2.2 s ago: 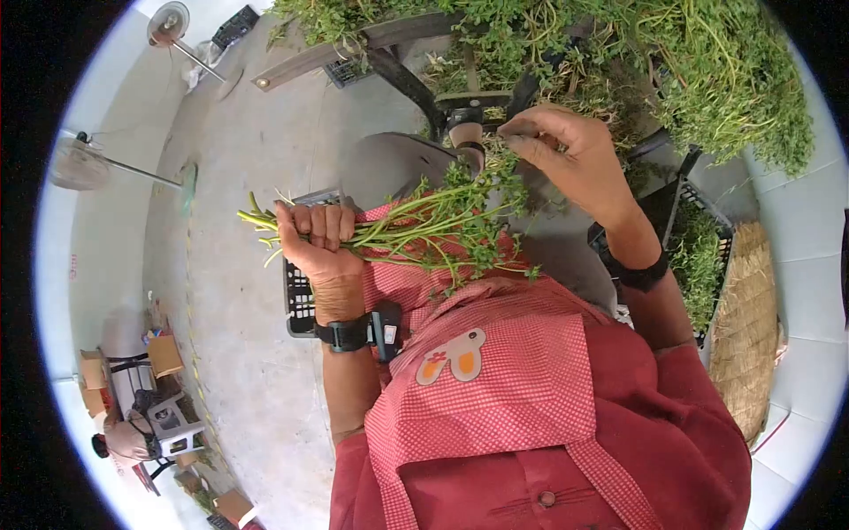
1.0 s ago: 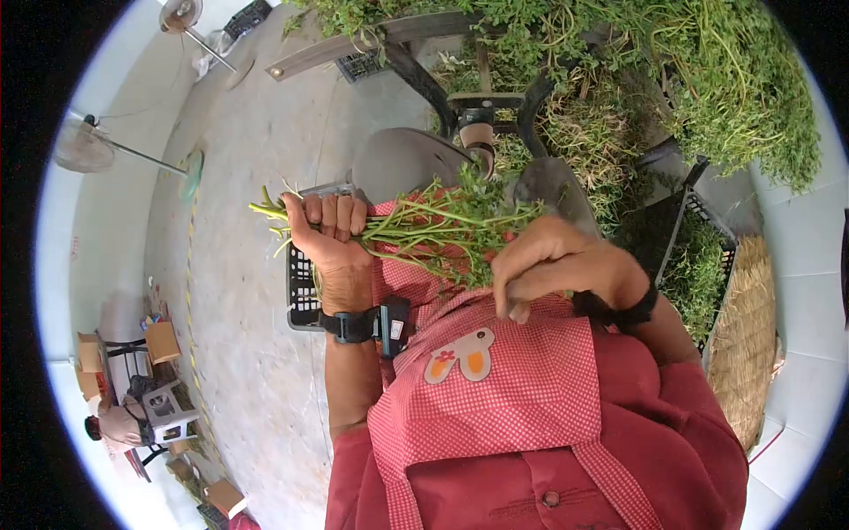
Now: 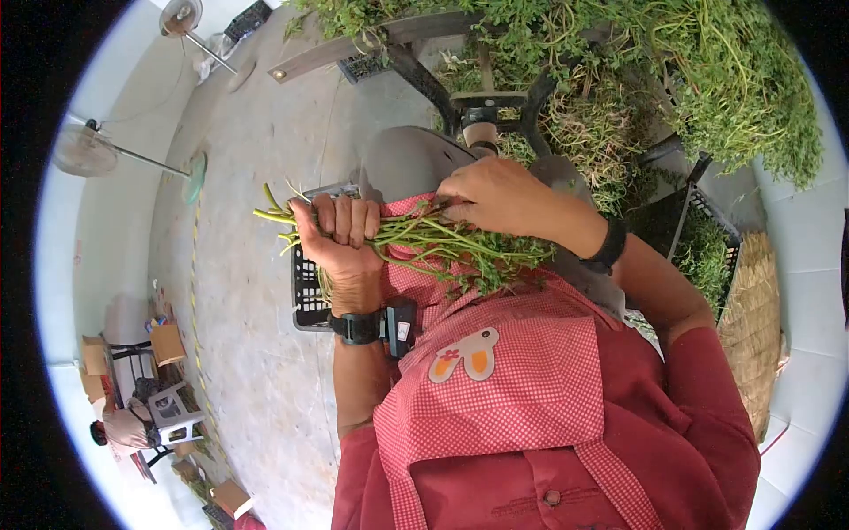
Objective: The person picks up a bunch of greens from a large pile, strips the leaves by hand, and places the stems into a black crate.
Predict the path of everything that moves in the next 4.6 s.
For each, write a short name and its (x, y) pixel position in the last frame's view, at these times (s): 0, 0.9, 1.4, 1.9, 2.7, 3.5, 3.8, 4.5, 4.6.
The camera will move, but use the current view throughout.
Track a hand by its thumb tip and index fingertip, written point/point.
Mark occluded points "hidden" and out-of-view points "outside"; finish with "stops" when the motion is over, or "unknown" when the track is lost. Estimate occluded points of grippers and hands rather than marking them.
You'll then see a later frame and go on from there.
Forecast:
single green sprig: hidden hidden hidden hidden hidden hidden (613, 119) (430, 181) (430, 180)
right hand: (449, 219)/(456, 202) (482, 187)/(473, 176) (501, 221)/(473, 215) (466, 167)/(466, 172) (502, 154)/(497, 159) (505, 158)/(514, 157) (607, 126)/(598, 122) (466, 227)/(473, 210) (468, 228)/(474, 209)

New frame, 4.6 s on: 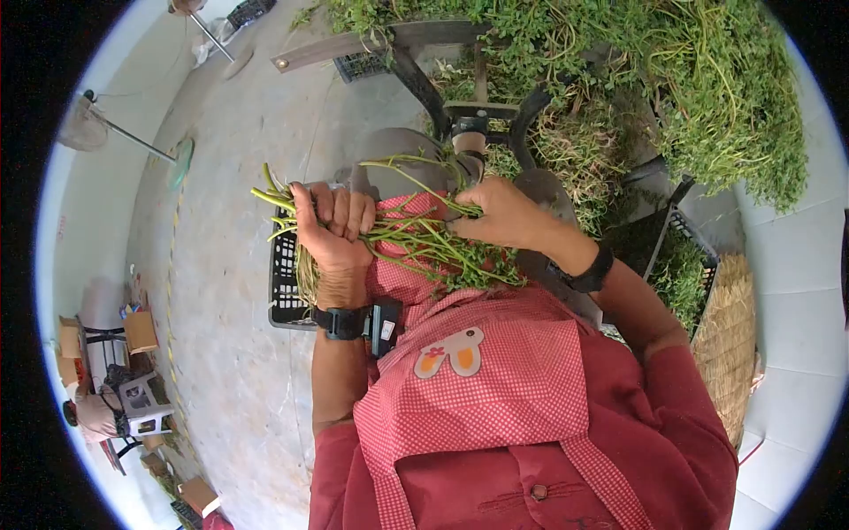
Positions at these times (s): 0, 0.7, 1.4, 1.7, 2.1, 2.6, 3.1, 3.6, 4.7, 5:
bunch of leafy green stems: (395, 235) (384, 236) (383, 238) (388, 240) (392, 238) (421, 238) (421, 243) (407, 235) (395, 235) (394, 237)
single green sprig: (422, 182) (387, 175) (383, 194) (378, 208) (382, 207) (396, 201) (409, 196) (422, 192) (404, 178) (402, 181)
left hand: (288, 184)/(324, 219) (312, 174)/(368, 167) (305, 179)/(332, 195) (307, 183)/(335, 209) (338, 172)/(347, 188) (371, 179)/(385, 182) (338, 175)/(358, 182) (336, 170)/(357, 172) stops
right hand: (456, 231)/(463, 213) (402, 206)/(406, 193) (498, 162)/(495, 205) (425, 160)/(423, 170) (386, 198)/(391, 188) (413, 178)/(420, 169) (669, 227)/(674, 229) (616, 192)/(614, 180) (445, 189)/(455, 183) (450, 195)/(461, 192)

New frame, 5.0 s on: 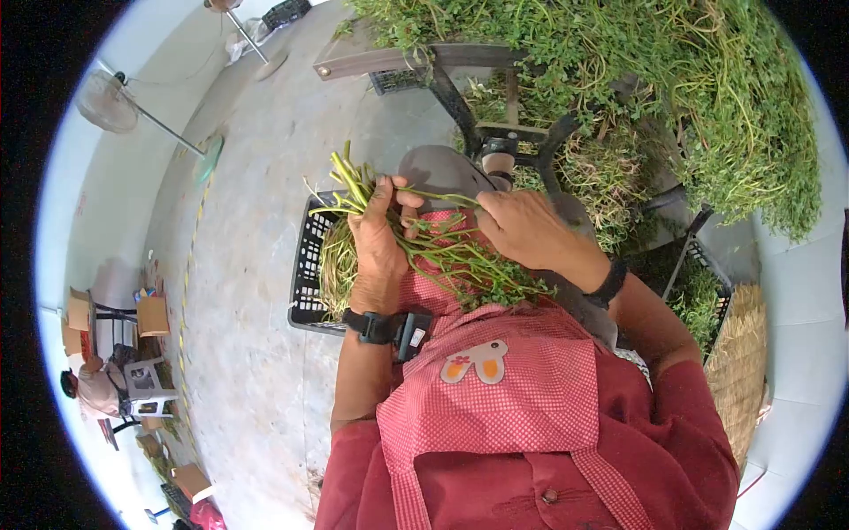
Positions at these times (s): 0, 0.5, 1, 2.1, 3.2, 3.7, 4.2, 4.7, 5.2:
bunch of leafy green stems: (430, 248) (443, 243) (440, 242) (425, 225) (417, 226) (404, 226) (406, 224) (407, 224) (419, 224)
single green sprig: (440, 196) (460, 184) (457, 173) hidden hidden hidden hidden hidden hidden
handful of leafy green tips: hidden hidden hidden (582, 197) (582, 160) (479, 242) (486, 230) (484, 233) (502, 262)
left hand: (384, 178)/(400, 183) (404, 179)/(418, 184) (415, 170)/(428, 175) (320, 187)/(344, 199) (324, 188)/(348, 199) (326, 187)/(348, 202) (325, 187)/(349, 202) (325, 186)/(348, 200) (339, 176)/(364, 190)
right hand: (484, 213)/(495, 210) (543, 164)/(547, 186) (450, 221)/(463, 203) (560, 190)/(549, 192) (580, 149)/(572, 159) (446, 252)/(473, 239) (468, 242)/(479, 235) (473, 240)/(485, 240) (492, 266)/(501, 263)

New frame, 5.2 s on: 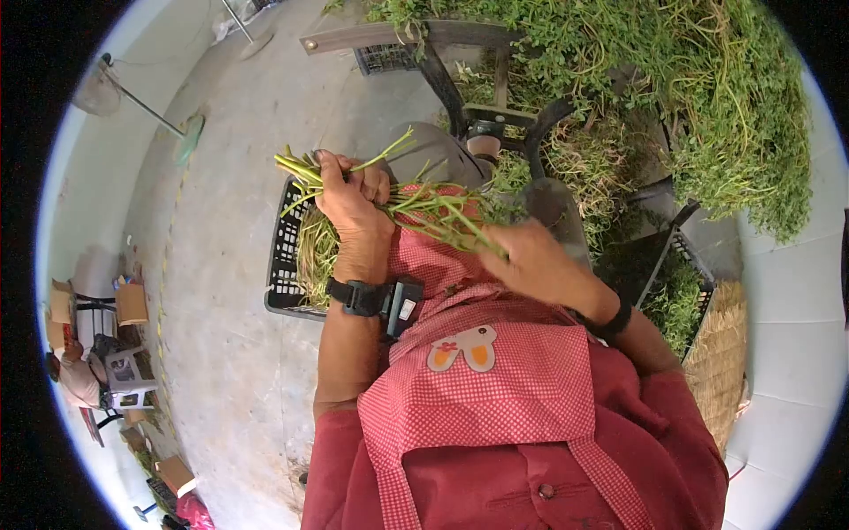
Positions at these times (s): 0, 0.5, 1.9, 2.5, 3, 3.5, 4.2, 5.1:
handful of leafy green tips: (491, 245) (574, 216) (479, 238) (556, 202) (511, 155) (505, 160) (545, 160) (579, 200)
right hand: (481, 249)/(490, 246) (570, 181)/(569, 191) (449, 249)/(451, 256) (533, 225)/(518, 222) (494, 170)/(486, 149) (493, 179)/(496, 170) (530, 166)/(521, 164) (561, 214)/(560, 212)

